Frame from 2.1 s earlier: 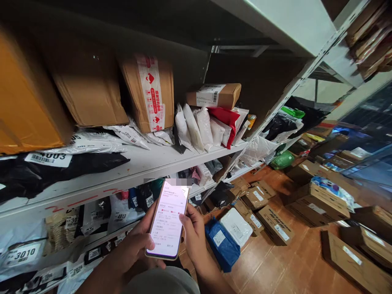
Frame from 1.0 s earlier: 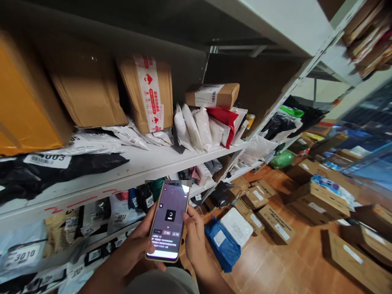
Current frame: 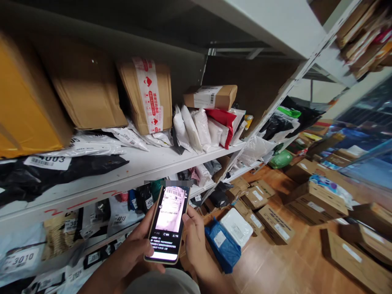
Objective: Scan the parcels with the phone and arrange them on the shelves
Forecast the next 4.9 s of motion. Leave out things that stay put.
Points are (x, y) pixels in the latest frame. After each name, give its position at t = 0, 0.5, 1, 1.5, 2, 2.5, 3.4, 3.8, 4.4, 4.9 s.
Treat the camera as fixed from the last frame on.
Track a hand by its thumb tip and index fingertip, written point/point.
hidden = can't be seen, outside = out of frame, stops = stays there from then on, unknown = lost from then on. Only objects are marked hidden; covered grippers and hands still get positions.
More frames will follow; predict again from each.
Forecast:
smartphone: (167, 223) (167, 222) (172, 225) (173, 226) (173, 227) (168, 226) (163, 222) (166, 224) (166, 224) (169, 213)
left hand: (156, 249)/(153, 199) (155, 248)/(153, 197) (158, 251)/(162, 203) (156, 254)/(161, 206) (158, 259)/(165, 208) (154, 250)/(160, 203) (149, 249)/(151, 200) (153, 248)/(155, 201) (154, 250)/(155, 201) (157, 241)/(154, 195)
right hand: (184, 211)/(172, 209) (183, 211)/(172, 211) (178, 201)/(182, 196) (185, 199)/(184, 197) (177, 198)/(183, 198) (184, 203)/(178, 199) (174, 219)/(166, 207) (178, 216)/(169, 210) (179, 217)/(170, 209) (160, 232)/(177, 198)

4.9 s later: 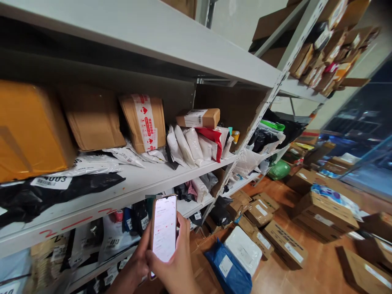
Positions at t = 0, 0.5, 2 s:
smartphone: (164, 231) (160, 231) (177, 207)
left hand: (151, 261)/(150, 213) (144, 225)/(148, 214) (130, 163)/(139, 157)
right hand: (154, 253)/(172, 213) (146, 261)/(170, 211) (169, 218)/(190, 192)

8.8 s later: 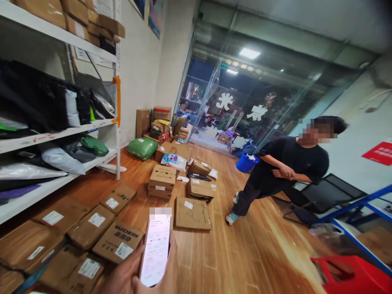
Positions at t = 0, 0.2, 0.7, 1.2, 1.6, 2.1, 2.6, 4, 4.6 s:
smartphone: (156, 249) (158, 213) (158, 190) (156, 182) (159, 177) (162, 176) (163, 173) (166, 179) (166, 179)
left hand: (145, 238)/(157, 239) (149, 202)/(164, 205) (149, 191)/(156, 187) (150, 184)/(152, 183) (152, 180)/(157, 177) (154, 182)/(160, 175) (157, 176)/(163, 170) (158, 187)/(161, 177) (158, 186)/(161, 178)
right hand: (140, 258)/(168, 226) (169, 201)/(167, 201) (172, 169)/(169, 176) (162, 162)/(166, 166) (169, 160)/(166, 163) (163, 169)/(166, 166) (166, 171)/(165, 167) (169, 161)/(172, 164) (174, 161)/(173, 165)

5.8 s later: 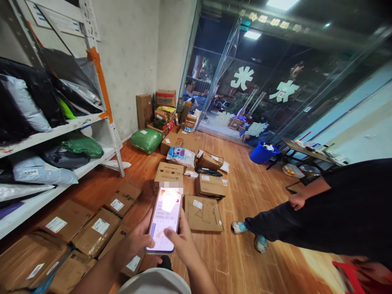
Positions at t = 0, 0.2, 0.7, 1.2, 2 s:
smartphone: (165, 219) (165, 219) (165, 222) (166, 222) (165, 227)
left hand: (154, 245)/(157, 201) (155, 246)/(155, 202) (153, 247)/(159, 205) (158, 243)/(158, 205) (157, 237)/(154, 211)
right hand: (165, 229)/(168, 206) (170, 219)/(168, 207) (182, 207)/(169, 209) (178, 213)/(169, 213) (181, 200)/(176, 201)

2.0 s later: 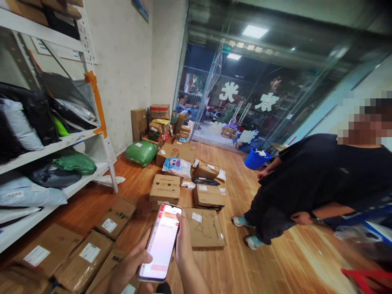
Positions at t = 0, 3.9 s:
smartphone: (161, 243) (127, 141)
left hand: (153, 254)/(150, 227) (126, 148)/(118, 141)
right hand: (177, 212)/(171, 213) (130, 132)/(126, 136)

